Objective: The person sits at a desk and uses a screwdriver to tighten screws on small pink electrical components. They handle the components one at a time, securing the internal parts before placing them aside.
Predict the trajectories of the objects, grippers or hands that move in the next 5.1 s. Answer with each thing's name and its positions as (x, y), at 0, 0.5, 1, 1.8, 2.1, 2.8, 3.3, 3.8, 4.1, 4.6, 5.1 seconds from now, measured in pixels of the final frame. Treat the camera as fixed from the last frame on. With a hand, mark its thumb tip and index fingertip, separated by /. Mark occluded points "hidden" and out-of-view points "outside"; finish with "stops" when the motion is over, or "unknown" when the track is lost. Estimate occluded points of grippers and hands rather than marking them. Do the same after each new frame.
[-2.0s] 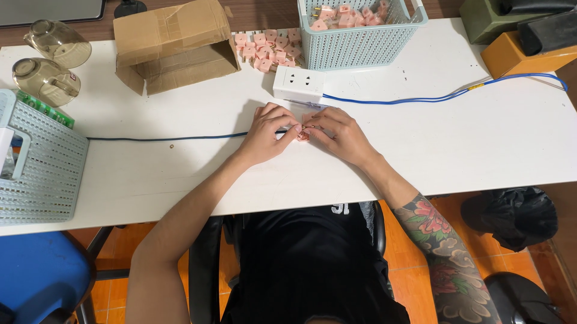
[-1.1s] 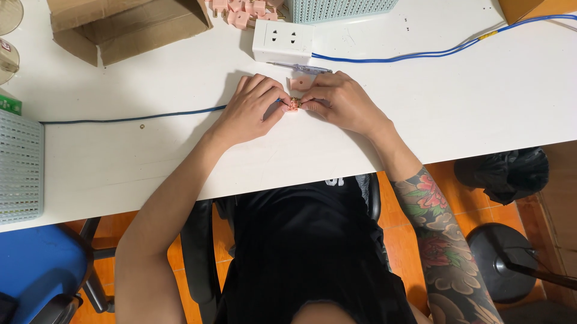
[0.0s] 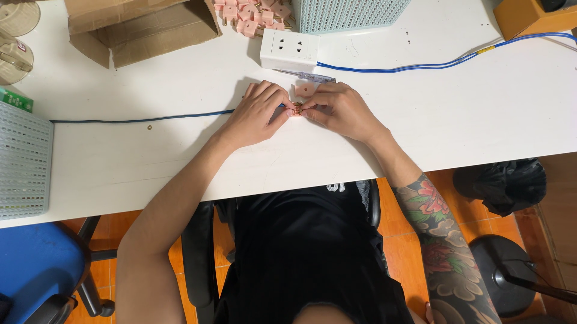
clear-handled tester screwdriver: (307, 76) (307, 76) (307, 76) (307, 76) (307, 76) (307, 76) (307, 76) (306, 78) (309, 70) (314, 64) (308, 87)
right hand: (302, 113)/(303, 107) (302, 112)/(302, 106) (301, 111)/(300, 105) (300, 112)/(300, 108) (300, 112)/(301, 108) (300, 114)/(301, 111) (300, 116)/(300, 115) (322, 87)/(325, 77) (324, 79)/(325, 68) (324, 56)/(312, 44) (315, 78)/(298, 65)

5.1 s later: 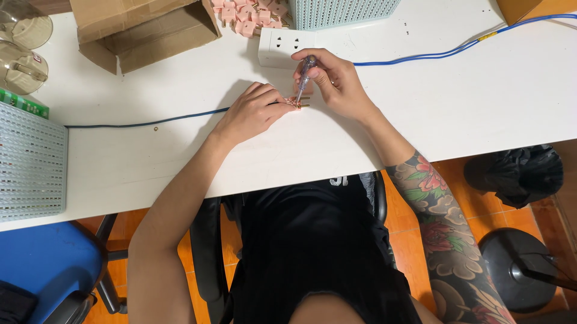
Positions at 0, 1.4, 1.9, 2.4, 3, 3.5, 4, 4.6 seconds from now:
clear-handled tester screwdriver: (304, 78) (297, 86) (296, 89) (297, 85) (296, 90) stops
left hand: (284, 105)/(298, 107) (288, 107)/(288, 113) (286, 107)/(283, 114) (286, 107)/(285, 113) (285, 107)/(289, 109) (285, 104)/(281, 112) (287, 105)/(288, 109) (286, 107)/(288, 109)
right hand: (310, 69)/(294, 58) (299, 86)/(285, 66) (293, 93)/(280, 75) (293, 89)/(286, 69) (289, 97)/(281, 76) (297, 85)/(284, 72) (290, 91)/(285, 77) (293, 89)/(283, 75)

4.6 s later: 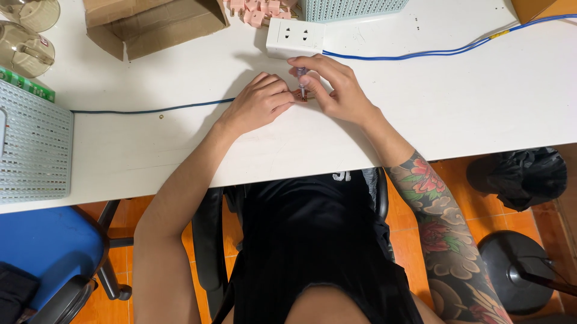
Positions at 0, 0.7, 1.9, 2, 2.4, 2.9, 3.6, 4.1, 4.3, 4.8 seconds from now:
clear-handled tester screwdriver: (302, 81) (307, 80) (318, 91) (317, 90) (315, 92) (318, 64) (330, 47) (324, 53) (324, 54) (317, 67)
left hand: (293, 99)/(294, 101) (295, 99)/(296, 99) (269, 88)/(270, 82) (276, 88)/(278, 76) (299, 104)/(300, 91) (303, 101)/(301, 91) (302, 103)/(298, 95) (304, 101)/(301, 92) (305, 102)/(302, 93) (304, 104)/(296, 99)
right hand: (301, 79)/(292, 65) (299, 81)/(298, 66) (304, 104)/(308, 90) (304, 102)/(308, 90) (308, 104)/(310, 89) (317, 69)/(308, 43) (323, 54)/(321, 38) (320, 59)/(314, 42) (318, 60)/(314, 42) (317, 62)/(308, 44)

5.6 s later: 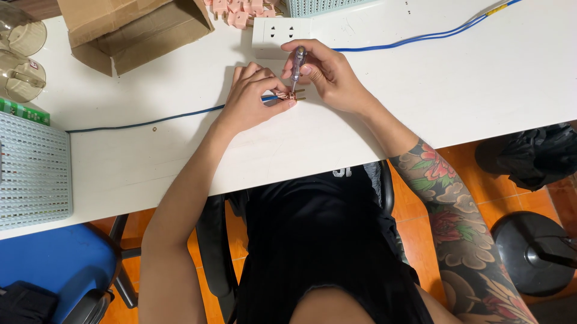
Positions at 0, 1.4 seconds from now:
right hand: (300, 66)/(284, 50) (284, 82)/(279, 60)

